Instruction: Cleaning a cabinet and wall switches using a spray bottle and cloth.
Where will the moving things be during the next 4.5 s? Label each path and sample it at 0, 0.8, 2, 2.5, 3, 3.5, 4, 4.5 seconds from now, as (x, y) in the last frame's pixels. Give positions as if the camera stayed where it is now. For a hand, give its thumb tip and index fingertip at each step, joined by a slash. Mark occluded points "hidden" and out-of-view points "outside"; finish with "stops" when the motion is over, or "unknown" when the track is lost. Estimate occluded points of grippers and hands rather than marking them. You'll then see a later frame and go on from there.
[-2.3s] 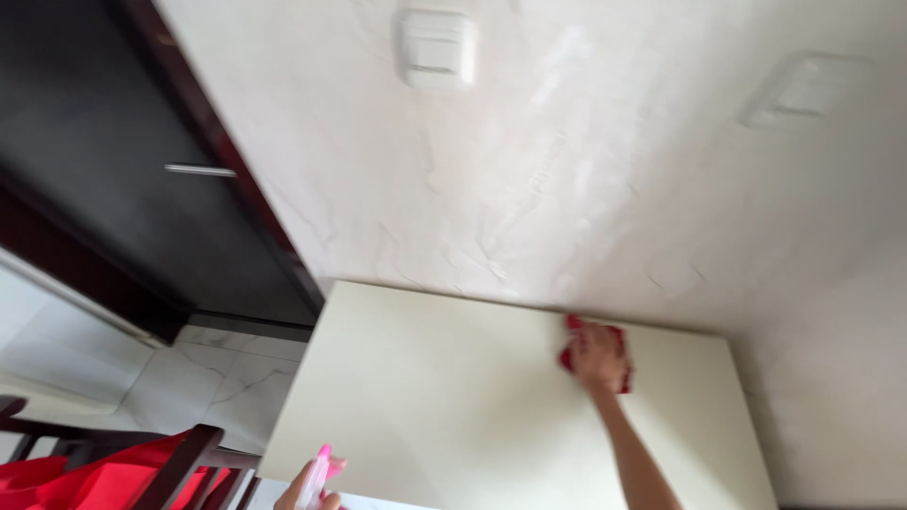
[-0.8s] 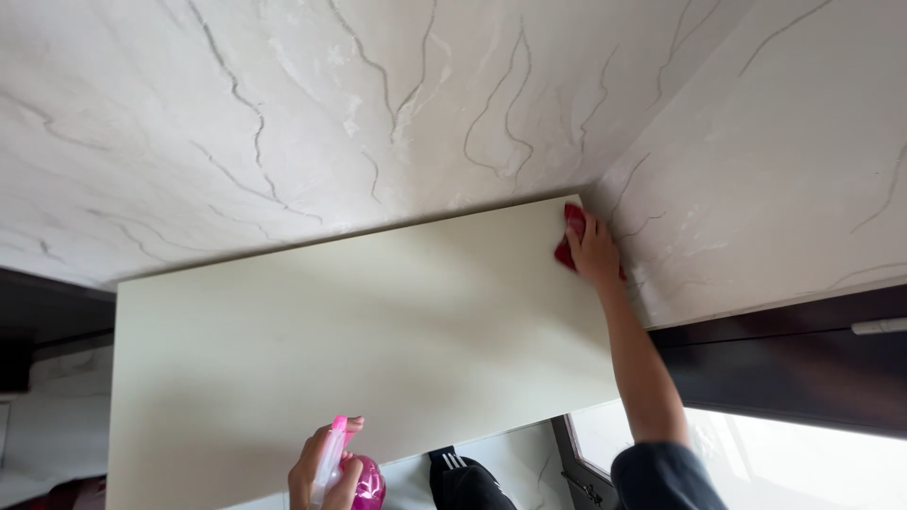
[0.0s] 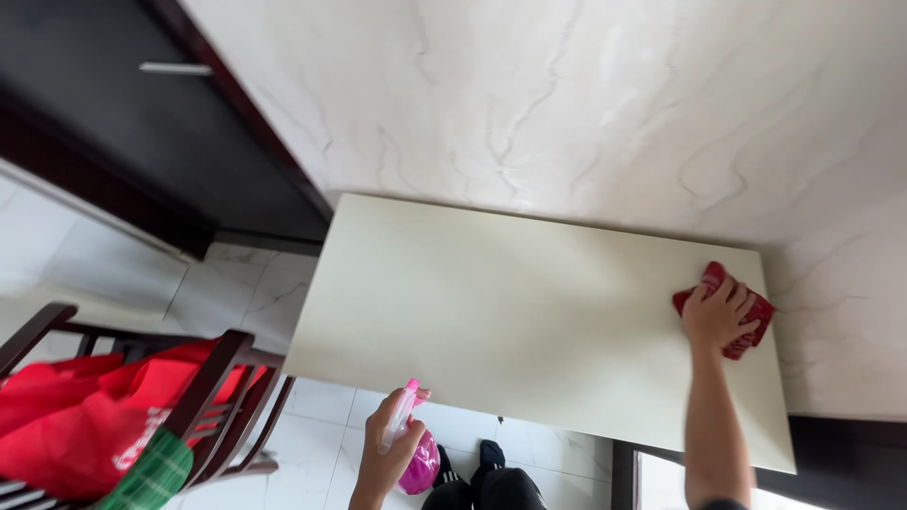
red cleaning cloth: (724, 309) (592, 307) (756, 318) (764, 322) (767, 338) (748, 420) (733, 445) (686, 422)
pink spray bottle: (410, 442) (335, 440) (552, 429) (605, 434) (583, 456) (552, 470) (480, 499) (465, 491)
left hand: (419, 425)/(423, 390) (349, 424)/(356, 389) (555, 410)/(557, 373) (610, 419)/(614, 386) (588, 441)/(590, 405) (559, 453)/(572, 422) (493, 477)/(508, 442) (479, 472)/(494, 436)
right hand: (690, 284)/(715, 273) (568, 305)/(584, 282) (739, 312)/(762, 294) (748, 304)/(765, 288) (749, 332)/(770, 311) (705, 401)/(731, 380) (700, 425)/(718, 401) (667, 418)/(678, 392)

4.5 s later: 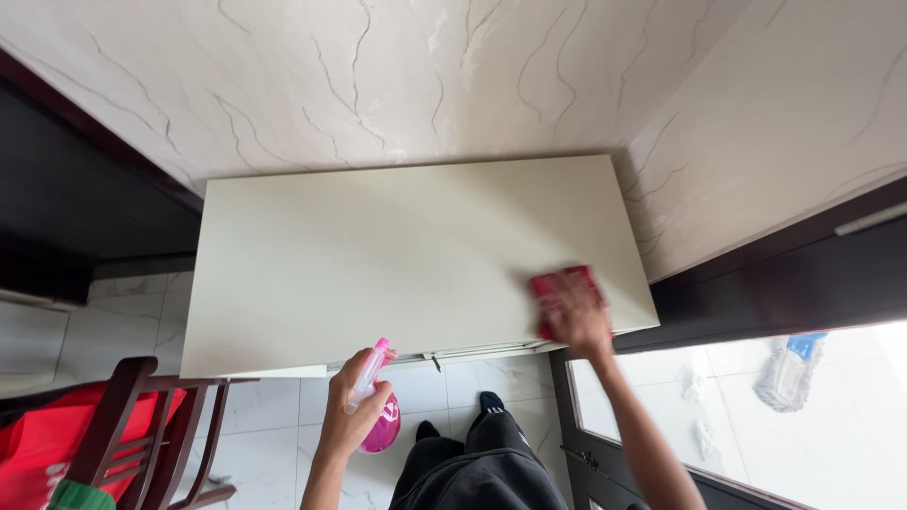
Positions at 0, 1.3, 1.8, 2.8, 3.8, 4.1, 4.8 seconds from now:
red cleaning cloth: (567, 300) (638, 278) (627, 293) (612, 213) (561, 296) (596, 170) (529, 281)
pink spray bottle: (374, 404) (486, 336) (497, 333) (490, 354) (497, 328) (484, 343) (482, 329)
left hand: (384, 384)/(392, 350) (489, 317)/(489, 288) (503, 317)/(506, 288) (492, 331)/(484, 298) (498, 311)/(491, 279) (488, 328)/(483, 299) (485, 314)/(482, 286)
right hand: (552, 302)/(557, 278) (630, 267)/(647, 247) (602, 295)/(609, 268) (583, 216)/(594, 194) (553, 294)/(550, 266) (589, 164)/(601, 146) (521, 288)/(508, 266)

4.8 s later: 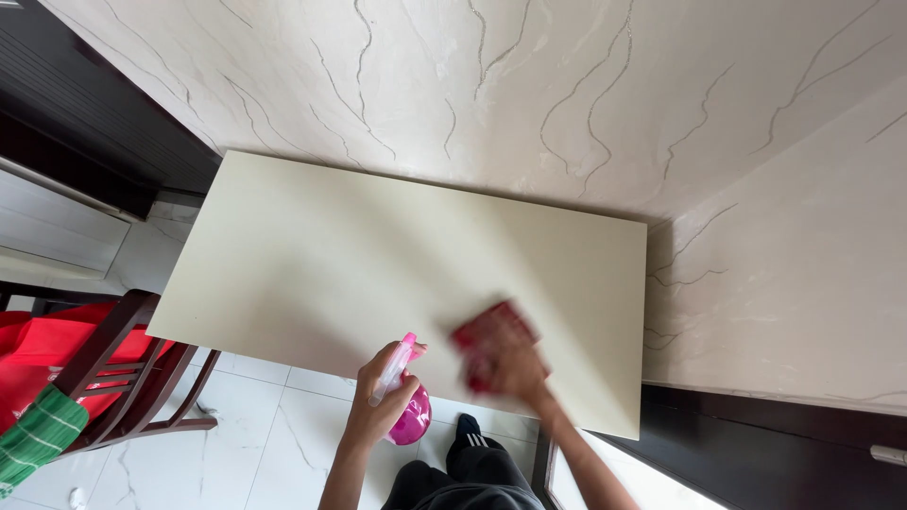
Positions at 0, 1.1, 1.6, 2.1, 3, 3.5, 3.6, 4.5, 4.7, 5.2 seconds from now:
red cleaning cloth: (496, 344) (458, 290) (609, 364) (614, 387) (623, 276) (472, 280) (429, 308) (459, 283) (522, 297) (560, 379)
pink spray bottle: (402, 395) (271, 437) (247, 425) (251, 418) (384, 347) (364, 371) (356, 374) (191, 442) (168, 455) (200, 443)
left hand: (412, 379)/(422, 347) (287, 416)/(298, 382) (260, 410)/(273, 372) (260, 404)/(279, 372) (394, 336)/(404, 306) (368, 354)/(366, 318) (361, 357)/(360, 320) (202, 423)/(211, 389) (181, 432)/(192, 399) (211, 427)/(229, 395)
right hand: (486, 349)/(478, 322) (439, 298)/(444, 272) (590, 344)/(621, 333) (614, 379)/(647, 382) (601, 272)/(624, 253) (456, 297)/(460, 265) (419, 325)/(412, 294) (444, 294)/(449, 274) (495, 289)/(517, 270) (538, 371)/(560, 354)

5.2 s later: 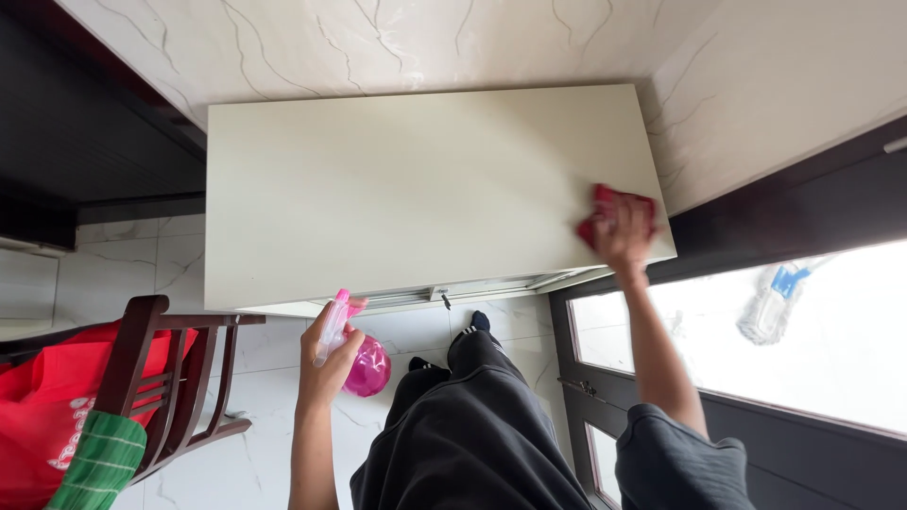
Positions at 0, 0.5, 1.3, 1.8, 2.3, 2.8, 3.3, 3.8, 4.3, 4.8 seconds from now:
red cleaning cloth: (618, 218) (540, 244) (439, 253) (384, 259) (472, 195) (408, 150) (392, 198) (404, 263) (441, 254) (529, 197)
pink spray bottle: (354, 350) (355, 352) (330, 366) (308, 403) (318, 345) (308, 413) (318, 418) (327, 372) (337, 365) (342, 359)
left hand: (358, 334)/(362, 301) (358, 337)/(361, 304) (332, 348)/(329, 316) (307, 380)/(304, 346) (314, 310)/(319, 302) (309, 386)/(295, 358) (316, 397)/(305, 366) (329, 352)/(327, 325) (341, 343)/(340, 317) (349, 338)/(350, 309)
right hand: (596, 220)/(612, 198) (534, 248)/(542, 220) (421, 262)/(415, 232) (374, 271)/(362, 243) (453, 195)/(455, 170) (384, 152)/(387, 129) (376, 207)/(370, 186) (396, 276)/(384, 248) (430, 261)/(425, 236) (512, 200)/(521, 179)

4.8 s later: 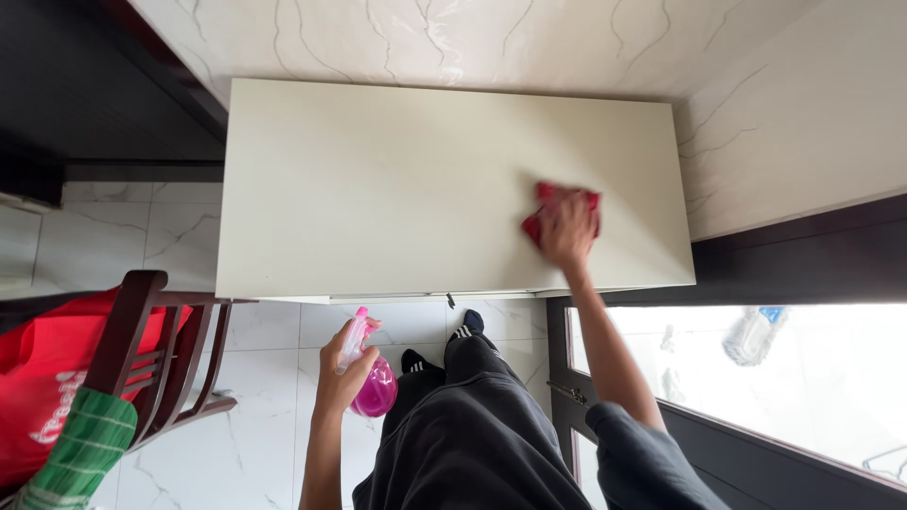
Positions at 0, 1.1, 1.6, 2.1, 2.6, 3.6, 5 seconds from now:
red cleaning cloth: (563, 215) (575, 147) (429, 161) (361, 249) (351, 204) (227, 274) (316, 218)
pink spray bottle: (366, 370) (378, 349) (364, 318) (358, 336) (309, 360) (182, 426) (234, 399)
left hand: (374, 349)/(376, 318) (385, 328)/(381, 293) (368, 305)/(357, 272) (351, 315)/(340, 288) (304, 340)/(291, 311) (186, 409)/(182, 376) (244, 379)/(249, 346)
right hand: (545, 216)/(556, 196) (552, 139)/(566, 119) (417, 174)/(408, 157) (360, 265)/(334, 249) (332, 214)/(322, 183) (228, 272)/(218, 268) (316, 222)/(312, 210)

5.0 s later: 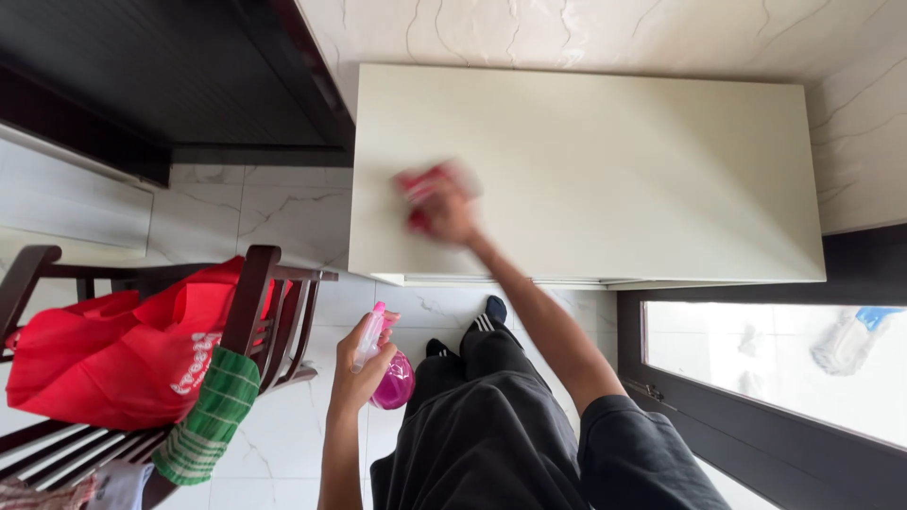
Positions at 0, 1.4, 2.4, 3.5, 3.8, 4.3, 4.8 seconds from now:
red cleaning cloth: (434, 197) (361, 244) (584, 97) (471, 94) (619, 86) (797, 106) (688, 90)
pink spray bottle: (383, 363) (407, 311) (290, 230) (348, 194) (471, 176) (611, 197) (587, 230)
left hand: (389, 344)/(394, 315) (405, 294)/(396, 268) (298, 217)/(303, 188) (357, 182)/(371, 153) (479, 167)/(492, 137) (617, 186)/(626, 158) (590, 218)/(592, 181)
right hand: (433, 200)/(431, 189) (364, 276)/(337, 261) (565, 83)/(588, 72) (457, 99)/(468, 68) (600, 87)/(618, 59) (801, 103)/(822, 90) (664, 104)/(675, 77)

